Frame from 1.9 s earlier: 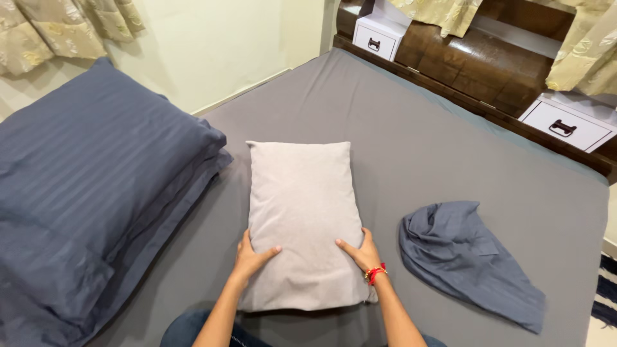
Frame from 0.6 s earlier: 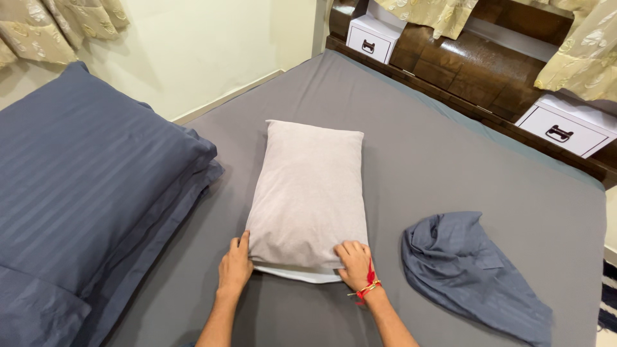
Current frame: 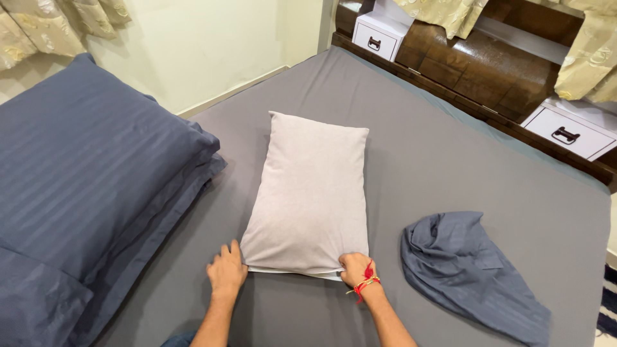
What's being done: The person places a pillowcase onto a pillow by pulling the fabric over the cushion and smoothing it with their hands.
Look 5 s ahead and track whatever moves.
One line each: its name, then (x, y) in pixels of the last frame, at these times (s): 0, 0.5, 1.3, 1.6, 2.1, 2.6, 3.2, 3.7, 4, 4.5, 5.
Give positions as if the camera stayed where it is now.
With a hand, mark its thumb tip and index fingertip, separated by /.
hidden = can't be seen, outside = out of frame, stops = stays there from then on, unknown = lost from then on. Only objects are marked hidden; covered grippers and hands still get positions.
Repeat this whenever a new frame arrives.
left hand: (242, 264)/(233, 242) (278, 249)/(286, 239) (284, 253)/(289, 247) (289, 244)/(291, 243) (270, 255)/(276, 246) (252, 276)/(261, 267) (249, 258)/(241, 257) (242, 263)/(235, 257) (273, 261)/(267, 262) (368, 278)/(360, 279) (340, 277)/(336, 280)
right hand: (348, 270)/(344, 266) (331, 255)/(327, 249) (329, 262)/(328, 258) (330, 263)/(327, 260) (323, 271)/(326, 267) (334, 275)/(335, 272) (253, 288)/(261, 283) (278, 306)/(280, 294) (375, 286)/(386, 287) (362, 269)/(360, 276) (364, 270)/(365, 278)

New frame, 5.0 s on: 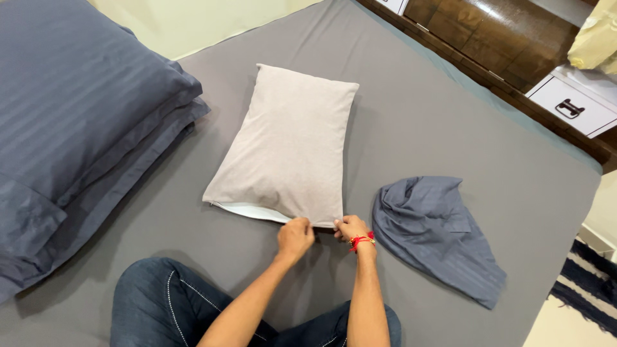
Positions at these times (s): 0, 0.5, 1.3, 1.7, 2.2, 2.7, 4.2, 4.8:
light grey pillow: (290, 145) (286, 140) (293, 149) (288, 171) (291, 156) (293, 153) (282, 173) (287, 177)
left hand: (310, 224)/(307, 227) (277, 214)/(274, 217) (217, 211)/(214, 214) (237, 225)/(231, 183) (264, 202)/(287, 165) (271, 180)/(287, 156) (274, 218)/(272, 215) (283, 200)/(281, 158)
right hand: (336, 221)/(337, 229) (303, 214)/(309, 201) (304, 227)/(309, 227) (293, 215)/(306, 196) (294, 228)/(312, 179) (305, 204)/(310, 171) (299, 206)/(306, 205) (288, 205)/(304, 164)

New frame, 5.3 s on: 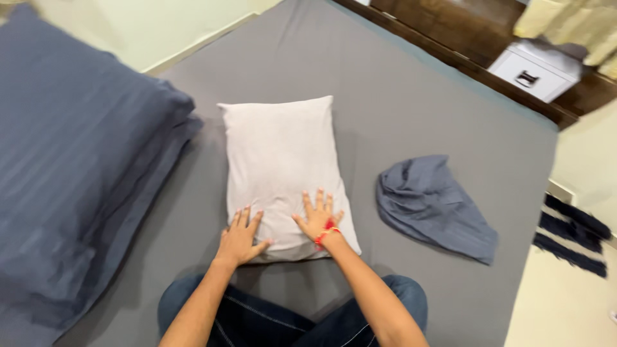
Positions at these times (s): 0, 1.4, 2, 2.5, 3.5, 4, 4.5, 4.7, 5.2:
light grey pillow: (284, 178) (274, 176) (278, 233) (288, 275) stops
dark blue pillowcase with logo: (432, 205) (432, 205) (432, 205) (426, 211) (325, 215) (302, 208) (275, 198) (285, 218) (289, 221)
left hand: (270, 243)/(260, 209) (253, 243)/(256, 199) (213, 263)/(222, 260) (259, 239)/(262, 232) (287, 207)/(293, 202) (239, 186)/(249, 173) (160, 162)/(162, 151) (147, 173)/(140, 162) (272, 241)/(278, 224)
right hand: (292, 217)/(305, 192) (288, 247)/(306, 200) (334, 273)/(336, 270) (366, 219)/(367, 211) (346, 230)/(347, 222) (346, 211)/(345, 210) (393, 196)/(387, 193) (414, 205)/(407, 201) (333, 221)/(352, 192)

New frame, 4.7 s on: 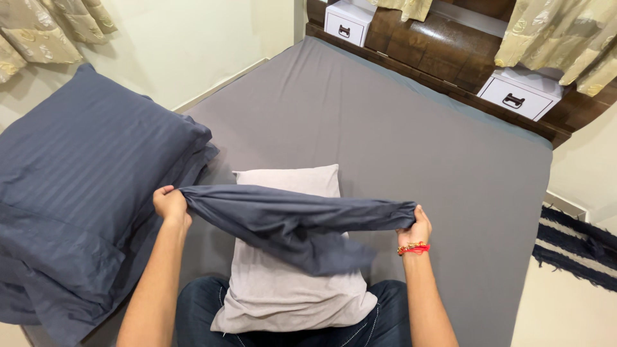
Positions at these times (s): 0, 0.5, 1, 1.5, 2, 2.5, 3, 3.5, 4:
dark blue pillowcase with logo: (297, 222) (300, 223) (282, 195) (299, 190) (296, 193) (290, 194) (270, 133) (284, 168) (279, 208)
left hand: (178, 195)/(172, 186) (288, 246)/(292, 230) (247, 151)/(243, 145) (293, 163)/(289, 139) (284, 208)/(287, 202) (263, 201)/(268, 192) (206, 124)/(199, 117) (245, 214)/(240, 209) (222, 258)/(221, 247)
right hand: (419, 206)/(412, 203) (344, 227)/(359, 198) (334, 236)/(340, 223) (369, 210)/(366, 219) (336, 218)/(341, 205) (344, 193)/(342, 190) (353, 121)/(350, 110) (340, 201)/(334, 195) (359, 236)/(354, 240)

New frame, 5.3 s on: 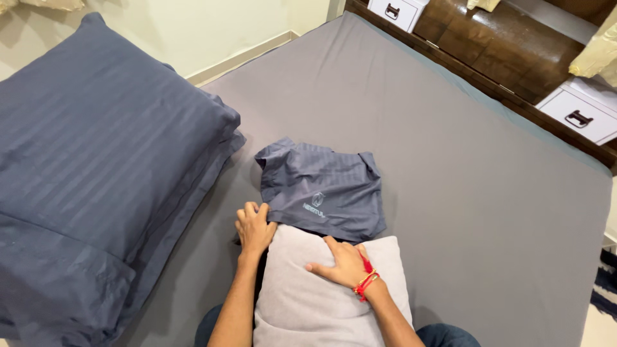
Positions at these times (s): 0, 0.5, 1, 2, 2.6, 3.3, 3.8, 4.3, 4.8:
light grey pillow: (328, 294) (325, 307) (315, 309) (324, 306) (324, 301) (324, 309) (326, 317) (326, 317) (332, 319)
dark blue pillowcase with logo: (323, 190) (317, 192) (310, 194) (311, 200) (315, 197) (324, 209) (322, 215) (321, 208) (321, 210)
left hand: (275, 219)/(268, 211) (278, 238)/(265, 235) (284, 248)/(269, 248) (357, 274)/(343, 243) (341, 235)/(344, 227) (345, 252)/(346, 250) (326, 259)/(328, 252) (267, 249)/(263, 245) (265, 257)/(264, 249)
right hand: (308, 269)/(324, 243) (312, 250)/(322, 239) (310, 223)/(307, 212) (373, 238)/(367, 235) (382, 236)/(382, 228) (401, 255)/(409, 251) (396, 269)/(397, 252) (391, 279)/(388, 265) (267, 328)/(277, 310)

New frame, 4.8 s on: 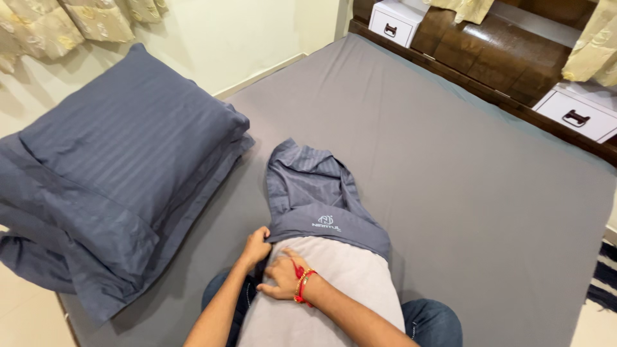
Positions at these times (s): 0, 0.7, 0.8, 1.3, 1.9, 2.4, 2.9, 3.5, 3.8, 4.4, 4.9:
dark blue pillowcase with logo: (320, 200) (314, 203) (313, 206) (317, 209) (322, 209) (320, 206) (318, 206) (323, 216) (323, 215) (328, 218) (330, 215)
left hand: (267, 241)/(267, 234) (288, 256)/(295, 249) (290, 263)/(299, 255) (279, 258)/(285, 251) (305, 243)/(303, 229) (316, 213)/(311, 208) (313, 218)/(310, 215) (302, 260)/(301, 249) (280, 251)/(275, 250) (280, 226)/(278, 226) (286, 230)/(284, 228)
right hand: (259, 290)/(271, 279) (322, 253)/(321, 235) (339, 248)/(335, 231) (380, 265)/(378, 255) (391, 262)/(391, 254) (384, 258)/(381, 250) (382, 268)/(379, 257) (382, 277)/(383, 264) (377, 290)/(379, 285) (400, 228)/(402, 234) (359, 253)/(363, 249)

